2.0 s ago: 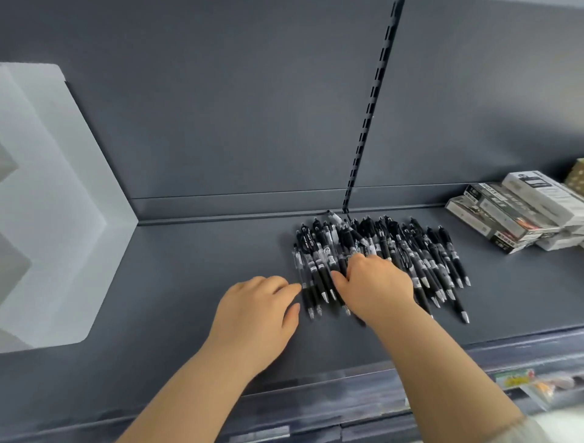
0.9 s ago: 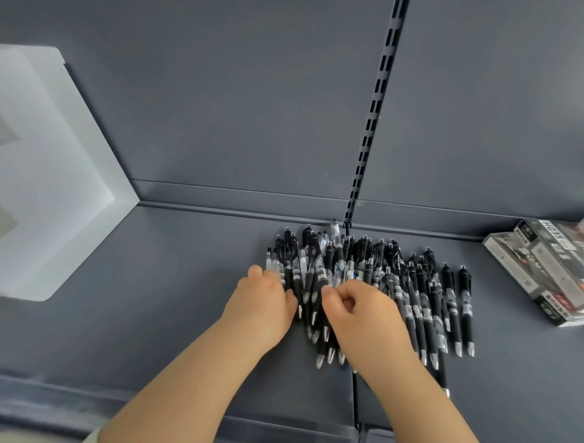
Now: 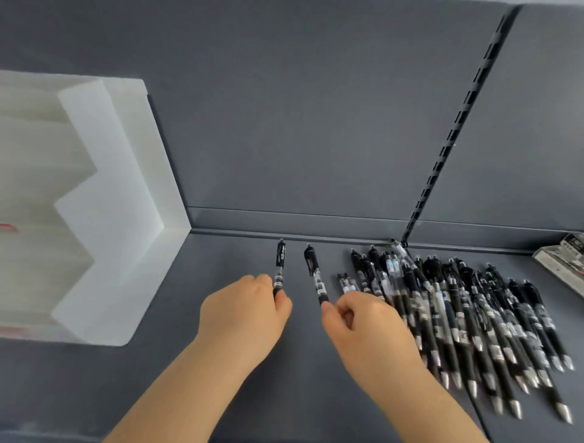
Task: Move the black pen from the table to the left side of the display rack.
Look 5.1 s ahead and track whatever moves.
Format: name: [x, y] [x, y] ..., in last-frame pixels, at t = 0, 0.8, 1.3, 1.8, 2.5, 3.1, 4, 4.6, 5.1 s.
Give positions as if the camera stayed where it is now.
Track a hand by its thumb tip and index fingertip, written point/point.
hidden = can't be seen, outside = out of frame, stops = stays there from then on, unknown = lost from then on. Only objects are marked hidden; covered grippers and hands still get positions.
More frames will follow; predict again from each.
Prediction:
black gel pen: [278, 279] [171, 283] [167, 293] stops
black gel pen: [320, 288] [178, 292] stops
black gel pen: hidden hidden hidden hidden hidden [450, 320] [339, 278] [158, 288] [178, 290]
black gel pen: hidden hidden hidden hidden hidden [490, 340] [383, 301] [192, 292] [196, 288]
left hand: [282, 280]/[267, 298] [167, 280]/[159, 287] [314, 305]/[295, 316] [444, 326]/[429, 337] [486, 328]/[464, 336] [477, 323]/[449, 321] [346, 304]/[331, 327] [145, 302]/[130, 317] [167, 303]/[144, 312]
right hand: [322, 297]/[340, 326] [182, 285]/[207, 303] [339, 306]/[356, 326] [478, 331]/[496, 353] [491, 370]/[542, 398] [522, 372]/[560, 393] [395, 323]/[407, 338] [184, 301]/[193, 320] [185, 294]/[204, 310]

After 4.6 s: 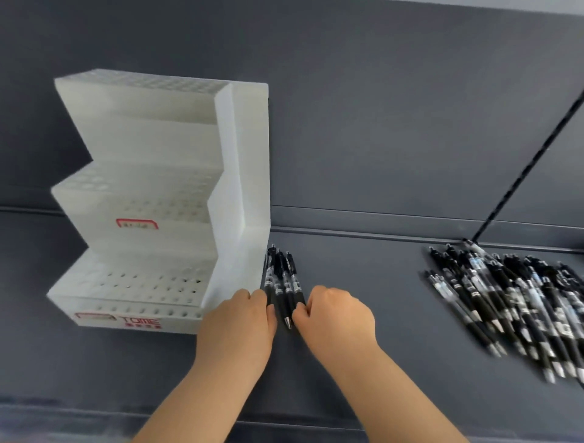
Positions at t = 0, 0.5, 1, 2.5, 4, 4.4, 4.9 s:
black gel pen: [269, 283] [285, 286] [285, 286] hidden hidden hidden hidden
black gel pen: hidden hidden hidden [559, 316] [269, 281] [265, 279] [272, 281]
black gel pen: hidden hidden hidden outside [318, 286] [304, 281] [307, 282]
left hand: [274, 296]/[262, 310] [295, 297]/[272, 306] [421, 317]/[410, 322] outside/[583, 325] [298, 293]/[285, 311] [296, 286]/[273, 300] [363, 320]/[356, 316]
right hand: [304, 296]/[318, 314] [304, 289]/[319, 305] [430, 297]/[433, 306] outside [327, 303]/[341, 312] [298, 279]/[312, 297] [399, 284]/[407, 293]

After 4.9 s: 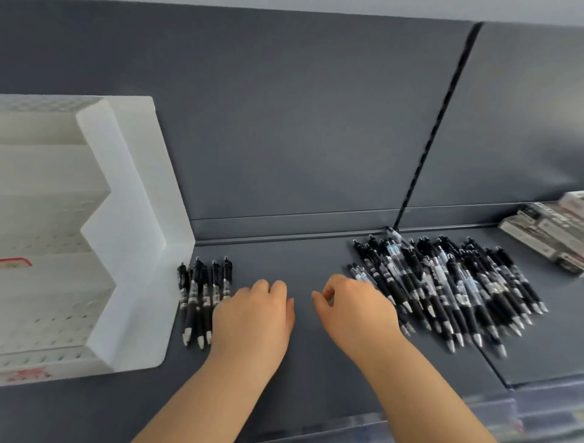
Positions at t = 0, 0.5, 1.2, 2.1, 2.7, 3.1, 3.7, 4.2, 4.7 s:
black gel pen: hidden hidden [443, 286] [362, 270] [373, 275] [352, 272] [195, 296] hidden hidden
black gel pen: hidden hidden hidden hidden [412, 270] [381, 268] [215, 292] hidden hidden
left hand: [284, 323]/[271, 323] [434, 280]/[415, 284] [457, 295]/[443, 314] [369, 276]/[352, 294] [374, 280]/[366, 288] [356, 276]/[347, 289] [200, 299]/[185, 312] [242, 315]/[227, 312] [375, 281]/[361, 282]
right hand: [313, 282]/[324, 290] [455, 276]/[463, 289] [453, 269]/[457, 279] [404, 286]/[402, 276] [414, 280]/[433, 289] [385, 282]/[406, 294] [222, 300]/[239, 311] [266, 282]/[278, 293] [393, 278]/[404, 294]

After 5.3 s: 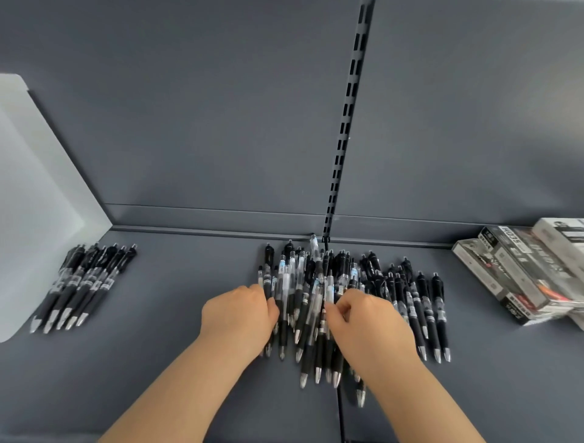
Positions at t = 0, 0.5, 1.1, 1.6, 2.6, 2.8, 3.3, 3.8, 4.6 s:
black gel pen: [267, 283] [299, 286] [316, 293] [318, 303] [202, 276] [98, 275] [28, 289] hidden hidden
black gel pen: hidden hidden [348, 333] [350, 322] [265, 286] [155, 284] [76, 286] hidden hidden
left hand: [272, 288]/[256, 301] [297, 294]/[281, 319] [315, 304]/[297, 327] [320, 316]/[300, 342] [202, 298]/[173, 323] [104, 297]/[81, 320] [37, 314]/[22, 317] [111, 327]/[80, 328] [326, 296]/[309, 297]
right hand: [328, 295]/[337, 315] [343, 297]/[355, 315] [369, 312]/[382, 333] [323, 347]/[362, 366] [259, 304]/[273, 327] [152, 306]/[158, 322] [64, 289]/[79, 310] [141, 295]/[156, 309] [348, 293]/[353, 311]

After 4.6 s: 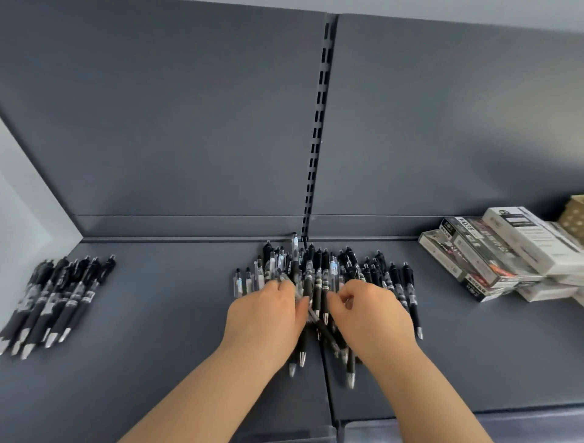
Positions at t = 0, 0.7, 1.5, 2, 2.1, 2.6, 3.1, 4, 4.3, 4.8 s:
black gel pen: hidden [322, 289] [184, 278] outside outside outside hidden hidden hidden hidden
black gel pen: hidden [368, 286] [227, 293] [45, 293] [36, 296] [56, 300] hidden hidden hidden hidden
left hand: [310, 288]/[294, 292] [327, 302]/[311, 322] [178, 297]/[160, 326] outside outside [21, 302]/outside [143, 312]/[120, 316] [325, 323]/[320, 323] [346, 307]/[331, 299] [339, 319]/[335, 314]
right hand: [330, 285]/[336, 301] [358, 292]/[373, 305] [227, 281]/[241, 300] [56, 282]/[56, 298] [50, 283]/[47, 300] [72, 284]/[71, 301] [155, 278]/[178, 288] [385, 296]/[389, 306] [369, 301]/[380, 315] [357, 328]/[389, 343]

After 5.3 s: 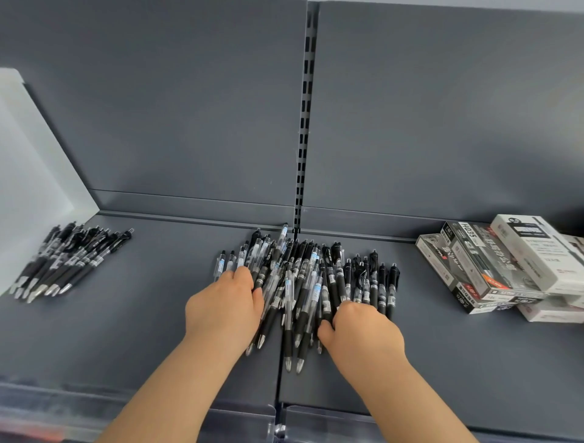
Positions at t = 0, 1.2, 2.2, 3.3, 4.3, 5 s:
black gel pen: [260, 279] [201, 257] [28, 248] hidden hidden hidden
black gel pen: [326, 300] [244, 267] [61, 254] hidden hidden hidden
left hand: [258, 275]/[249, 276] [195, 273]/[178, 297] [43, 265]/[17, 266] [251, 282]/[239, 290] [288, 311]/[268, 306] [274, 290]/[257, 303]
right hand: [328, 317]/[348, 335] [244, 284]/[249, 302] [57, 248]/[72, 265] [304, 284]/[307, 296] [333, 297]/[337, 312] [347, 280]/[360, 301]

